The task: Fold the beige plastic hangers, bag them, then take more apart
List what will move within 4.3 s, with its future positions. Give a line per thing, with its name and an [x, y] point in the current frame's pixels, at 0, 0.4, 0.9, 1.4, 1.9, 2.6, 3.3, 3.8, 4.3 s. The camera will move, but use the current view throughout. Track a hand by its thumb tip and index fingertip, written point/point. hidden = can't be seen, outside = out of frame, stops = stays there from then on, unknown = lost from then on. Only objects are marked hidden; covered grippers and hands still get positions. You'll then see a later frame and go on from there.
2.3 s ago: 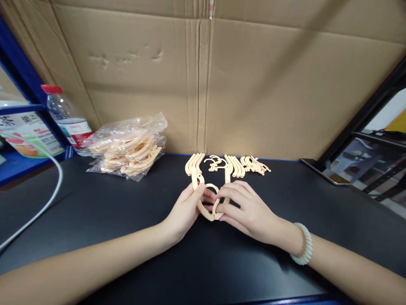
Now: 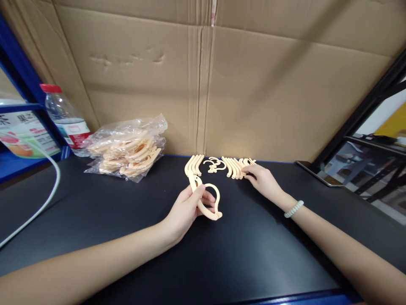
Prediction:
beige folding hanger with hook: [201, 203] [202, 203] [202, 204] [202, 205] [205, 208] [206, 207] [210, 198] [209, 192] [205, 190]
left hand: [211, 183]/[207, 194] [212, 184]/[208, 195] [212, 184]/[209, 195] [212, 184]/[210, 197] [216, 187]/[214, 199] [217, 193]/[218, 197] [216, 193]/[217, 183] [211, 190]/[212, 181] [209, 187]/[211, 182]
right hand: [247, 174]/[241, 174] [245, 174]/[241, 175] [244, 175]/[243, 178] [243, 177]/[239, 179] [231, 199]/[220, 194] [225, 209]/[222, 211] [230, 200]/[221, 197] [233, 189]/[224, 184] [235, 180]/[237, 178]

